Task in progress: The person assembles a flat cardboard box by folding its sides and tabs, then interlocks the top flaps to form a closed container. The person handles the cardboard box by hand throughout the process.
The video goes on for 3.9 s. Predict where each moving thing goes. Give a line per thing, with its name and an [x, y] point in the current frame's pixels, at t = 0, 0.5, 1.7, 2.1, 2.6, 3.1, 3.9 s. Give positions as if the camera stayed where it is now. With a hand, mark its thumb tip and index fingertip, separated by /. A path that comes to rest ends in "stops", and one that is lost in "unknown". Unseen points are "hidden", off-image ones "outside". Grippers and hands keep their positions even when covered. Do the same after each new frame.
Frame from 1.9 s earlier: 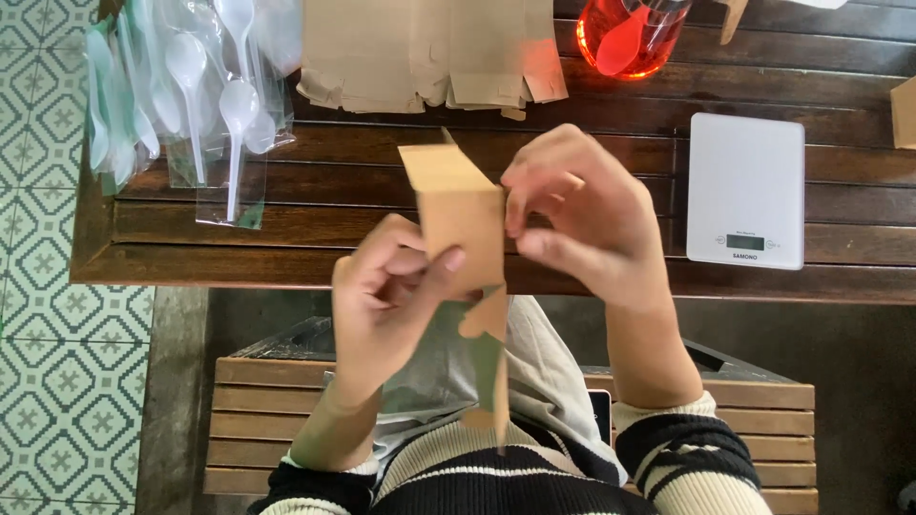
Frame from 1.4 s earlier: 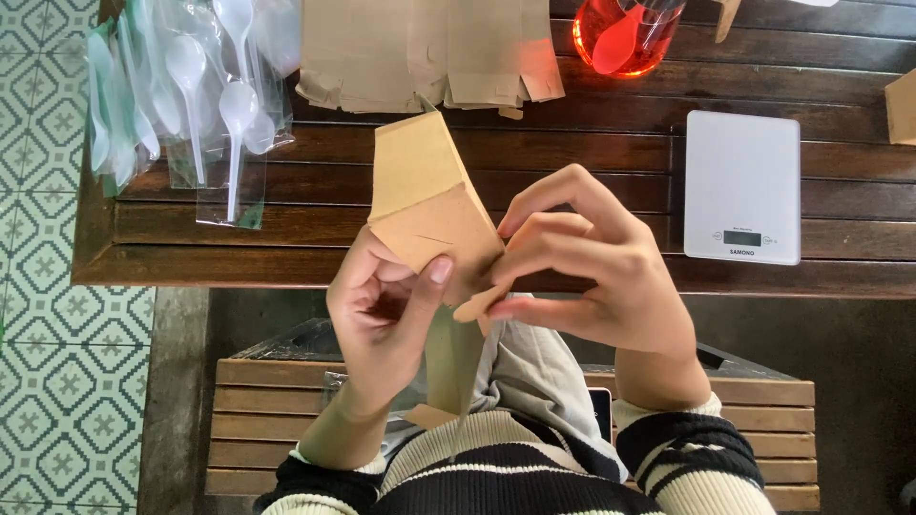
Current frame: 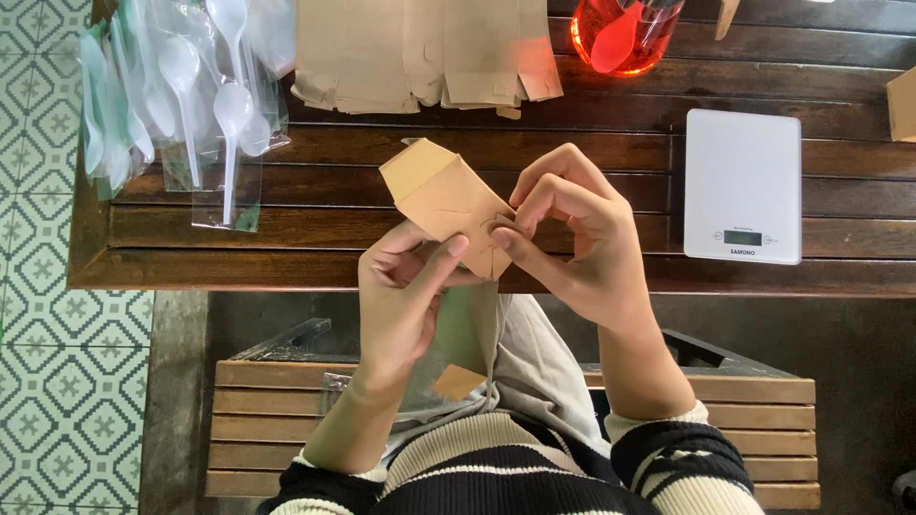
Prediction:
brown cardboard clamshell box: [451, 232] [453, 232] [451, 264] [450, 266] [482, 303] [481, 194] [435, 212]
left hand: [460, 243]/[460, 225] [464, 245]/[461, 247] [454, 271]/[452, 240] [454, 275]/[450, 252] [472, 297]/[467, 250] [481, 454]/[503, 285] [482, 277]/[464, 246]
right hand: [494, 230]/[521, 242] [484, 239]/[512, 248] [508, 282]/[492, 289] [515, 287]/[488, 294] [531, 256]/[530, 260] [541, 115]/[543, 150] [511, 137]/[490, 118]

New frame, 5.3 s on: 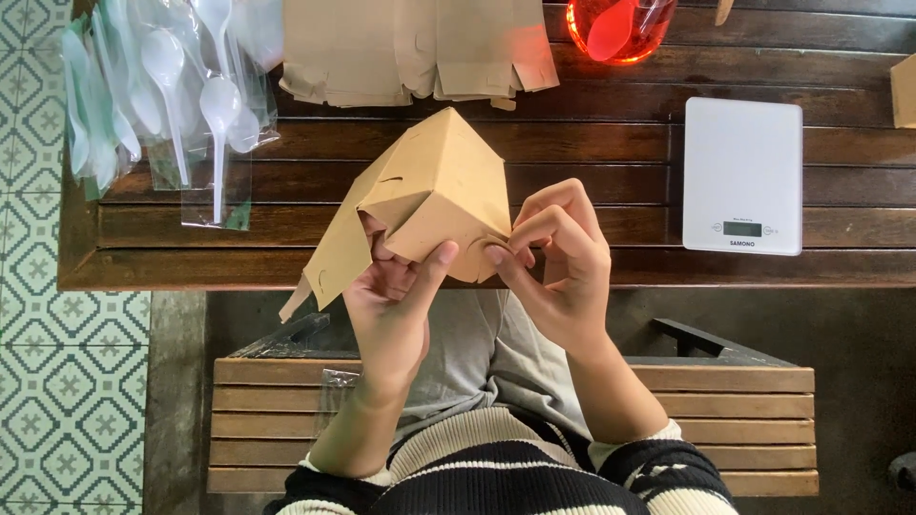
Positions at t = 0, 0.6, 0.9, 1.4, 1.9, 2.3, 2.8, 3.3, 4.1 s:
brown cardboard clamshell box: [422, 203] [427, 209] [425, 208] [427, 207] [440, 232] [437, 249] [447, 258] [440, 245] [439, 242]
left hand: [451, 250]/[394, 204] [467, 250]/[437, 205] [468, 249]/[447, 234] [462, 246]/[442, 220] [501, 297]/[493, 257] [496, 304]/[490, 273] [476, 283]/[475, 245] [464, 251]/[461, 225] [454, 244]/[447, 226]
right hand: [485, 242]/[510, 250] [489, 240]/[515, 254] [479, 248]/[507, 255] [474, 254]/[495, 241] [483, 276]/[464, 244] [472, 267]/[488, 253] [499, 225]/[507, 211] [505, 236]/[486, 267] [492, 255]/[489, 242]

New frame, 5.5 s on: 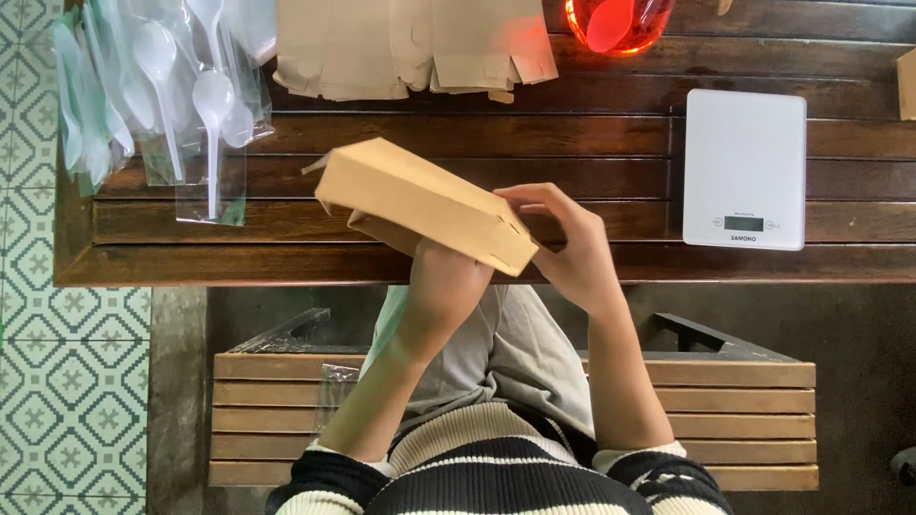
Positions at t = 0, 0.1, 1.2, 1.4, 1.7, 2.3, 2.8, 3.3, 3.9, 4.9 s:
brown cardboard clamshell box: [426, 207] [430, 205] [439, 180] [445, 194] [446, 206] [434, 208] [431, 204] [414, 213] [449, 212] [469, 222]
left hand: [517, 216]/[496, 205] [513, 228]/[496, 224] [475, 226]/[479, 231] [484, 245]/[480, 236] [475, 255]/[470, 253] [475, 255]/[467, 253] [471, 249]/[461, 234] [462, 258]/[467, 243] [536, 298]/[532, 234] [380, 256]/[374, 247]
right hand: [511, 237]/[499, 189] [519, 236]/[518, 197] [529, 231]/[534, 235] [525, 236]/[534, 237] [503, 246]/[521, 248] [480, 241]/[496, 248] [478, 225]/[489, 234] [473, 234]/[480, 241] [555, 176]/[554, 208] [519, 228]/[529, 213]

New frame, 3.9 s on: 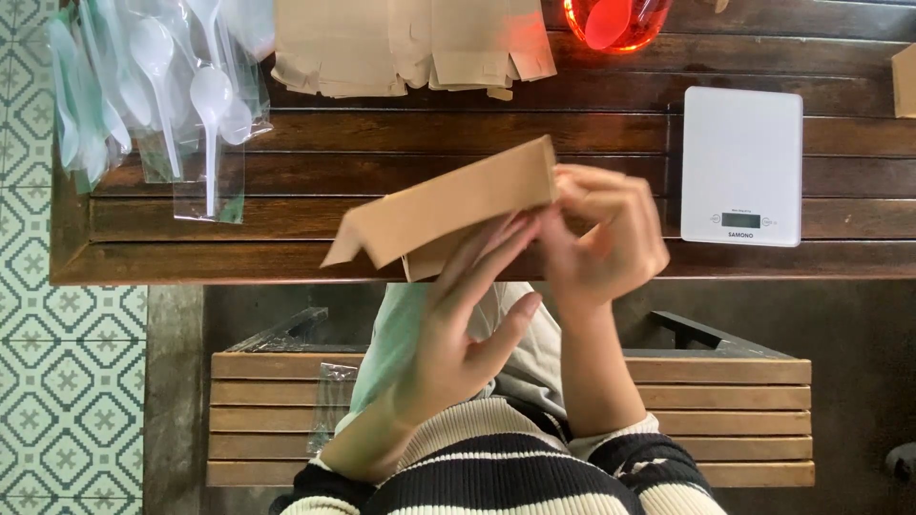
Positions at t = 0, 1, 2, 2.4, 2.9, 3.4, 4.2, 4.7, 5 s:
brown cardboard clamshell box: [451, 207] [470, 216] [491, 219] [499, 226] [496, 225] [501, 222] [511, 231] [491, 208] [470, 202]
left hand: [537, 293]/[533, 229] [381, 251]/[376, 243] [469, 264]/[459, 264] [472, 257]/[462, 257] [468, 251]/[462, 254] [466, 250]/[467, 256] [424, 242]/[449, 239] [387, 192]/[416, 151] [388, 167]/[351, 111]
right hand: [556, 171]/[555, 203] [521, 222]/[530, 208] [492, 259]/[504, 253] [486, 257]/[495, 241] [483, 259]/[492, 237] [483, 250]/[492, 234] [458, 248]/[467, 242] [431, 240]/[436, 204] [438, 269]/[423, 247]

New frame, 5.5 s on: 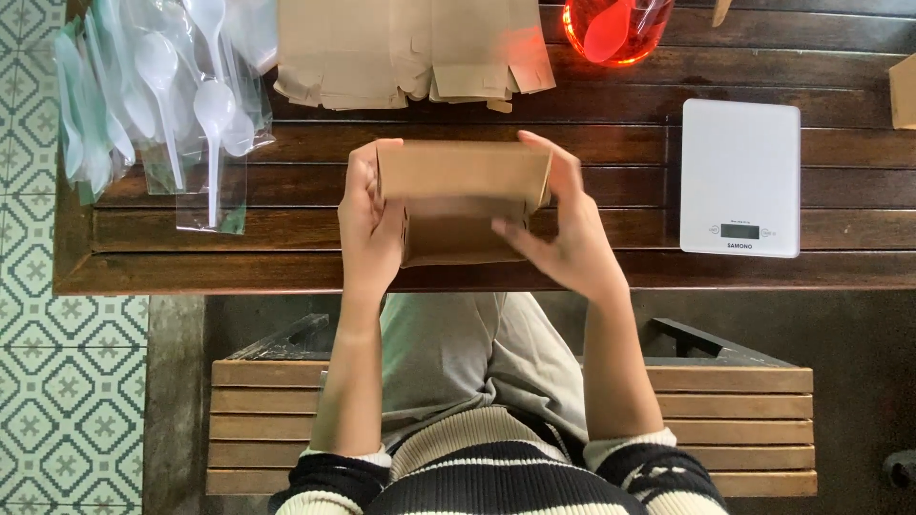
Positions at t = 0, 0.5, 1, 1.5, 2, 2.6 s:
brown cardboard clamshell box: [462, 200] [463, 183] [441, 193] [287, 181] stops
left hand: [395, 180]/[396, 151] [410, 174]/[357, 118] [399, 182]/[397, 202] [231, 168]/[240, 205] [305, 177]/[295, 157] [667, 165]/[640, 128]
right hand: [499, 224]/[529, 140] [481, 190]/[502, 130] [469, 195]/[453, 192] [321, 187]/[302, 179] [570, 155]/[564, 147] [814, 138]/[806, 107]

